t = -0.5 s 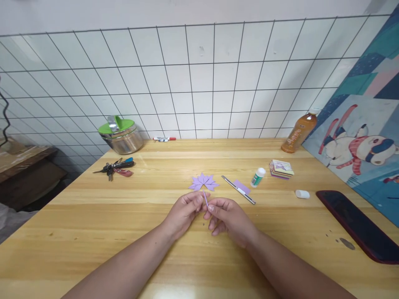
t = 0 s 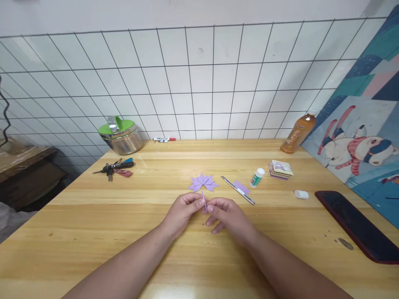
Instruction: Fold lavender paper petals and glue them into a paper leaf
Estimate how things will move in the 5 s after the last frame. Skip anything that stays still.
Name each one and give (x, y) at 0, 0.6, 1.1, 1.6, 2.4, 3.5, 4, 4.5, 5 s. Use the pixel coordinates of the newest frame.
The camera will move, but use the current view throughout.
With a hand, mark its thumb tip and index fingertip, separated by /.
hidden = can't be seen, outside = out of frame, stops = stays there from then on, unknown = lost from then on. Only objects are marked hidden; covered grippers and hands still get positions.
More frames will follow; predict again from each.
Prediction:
lavender folded paper leaf: (204, 182) (206, 183) (205, 191) (205, 199) (206, 197) (204, 201) (210, 210) (209, 213) (209, 216)
thin lavender paper stem: (204, 202) (228, 207) (228, 207) (228, 207) (228, 207) (228, 207) (228, 207) hidden hidden
lavender paper rectangle: (242, 188) (242, 188) (242, 188) (242, 188) (212, 206) (237, 221) stops
silver craft knife: (238, 190) (235, 187) (232, 190) (236, 179) (273, 170) hidden (267, 190) stops
green and white glue stick: (257, 178) (257, 178) (257, 178) (257, 178) (257, 178) (257, 178) (237, 186) (224, 201) (216, 200)
left hand: (206, 201)/(207, 206) (197, 201)/(199, 188) (201, 201)/(207, 188) (203, 201)/(205, 189) (211, 206)/(212, 209) (198, 206)/(204, 197) (210, 221)/(212, 203) (208, 214)/(209, 205) (207, 211)/(208, 202)
right hand: (206, 208)/(205, 210) (236, 204)/(240, 208) (244, 194)/(243, 196) (240, 193)/(239, 193) (276, 182)/(280, 185) unknown

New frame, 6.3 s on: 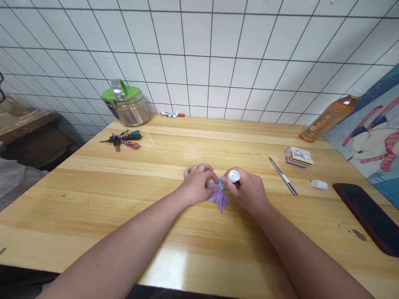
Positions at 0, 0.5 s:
green and white glue stick: (229, 179) (238, 174)
right hand: (223, 178)/(226, 179) (235, 169)/(235, 174)

